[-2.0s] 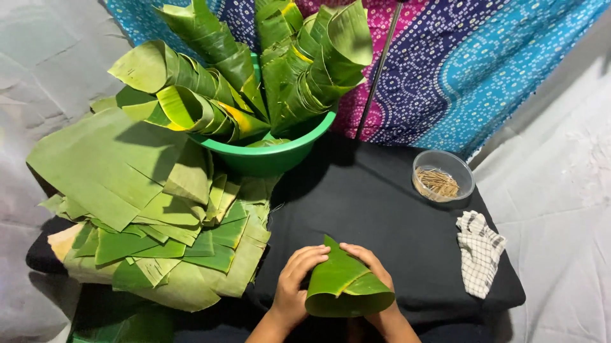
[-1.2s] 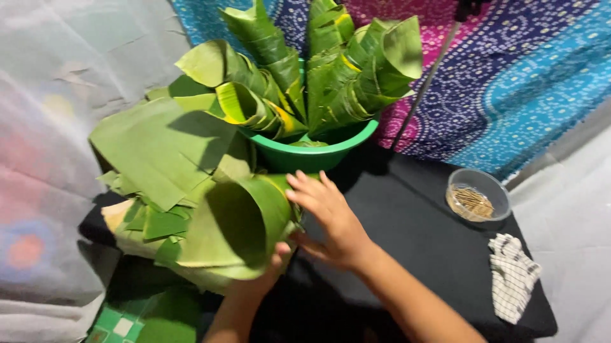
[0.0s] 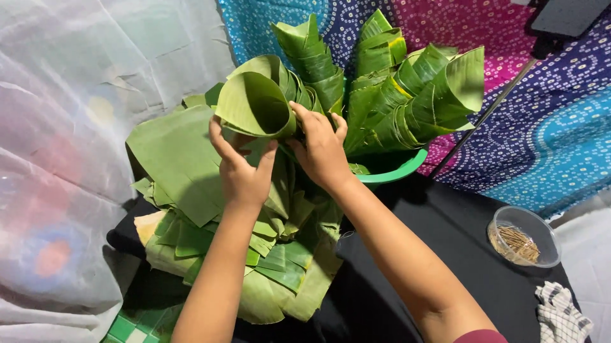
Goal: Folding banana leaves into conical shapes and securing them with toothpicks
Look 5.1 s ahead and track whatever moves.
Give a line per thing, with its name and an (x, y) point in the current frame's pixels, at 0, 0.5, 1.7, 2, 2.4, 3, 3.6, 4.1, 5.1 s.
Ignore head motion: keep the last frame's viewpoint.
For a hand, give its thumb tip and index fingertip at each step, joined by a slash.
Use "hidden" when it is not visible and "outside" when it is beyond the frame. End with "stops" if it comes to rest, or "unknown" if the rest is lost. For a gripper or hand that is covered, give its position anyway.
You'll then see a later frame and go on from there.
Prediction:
folded banana leaf cone: (258, 107) (258, 113) (263, 120) stops
pale banana leaf piece: hidden hidden hidden (237, 227) (211, 242) (234, 191) (218, 172) stops
small pale banana leaf piece: hidden hidden hidden hidden hidden hidden (235, 215) (212, 210) (201, 193)
left hand: (276, 143)/(212, 118) (279, 151)/(244, 117) (213, 236)/(219, 232) (212, 236)/(218, 233) (221, 240)/(208, 222) (230, 239)/(219, 228) (213, 214)/(224, 201) (183, 219)/(193, 194) (152, 216)/(158, 219)
right hand: (291, 143)/(291, 100) (280, 146)/(289, 105) (257, 242)/(252, 223) (245, 224)/(240, 222) (295, 206)/(282, 203) (284, 183)/(283, 163) (243, 238)/(231, 220) (242, 205)/(242, 206) (254, 236)/(257, 226)

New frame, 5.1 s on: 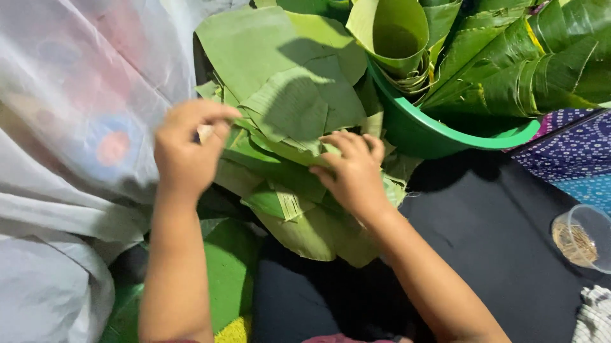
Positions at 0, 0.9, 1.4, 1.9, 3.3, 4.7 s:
wide pale banana leaf piece: (286, 155) (313, 99) (313, 99) (313, 99) (313, 99) hidden
left hand: (227, 117)/(235, 121) (274, 142)/(287, 133) (272, 160)/(280, 150) (295, 131)/(289, 131) (299, 59)/(315, 31) (323, 137)/(317, 119)
right hand: (312, 172)/(319, 162) (374, 147)/(382, 134) (309, 186)/(313, 170) (344, 166)/(336, 160) (377, 165)/(387, 131) (313, 93)/(310, 83)

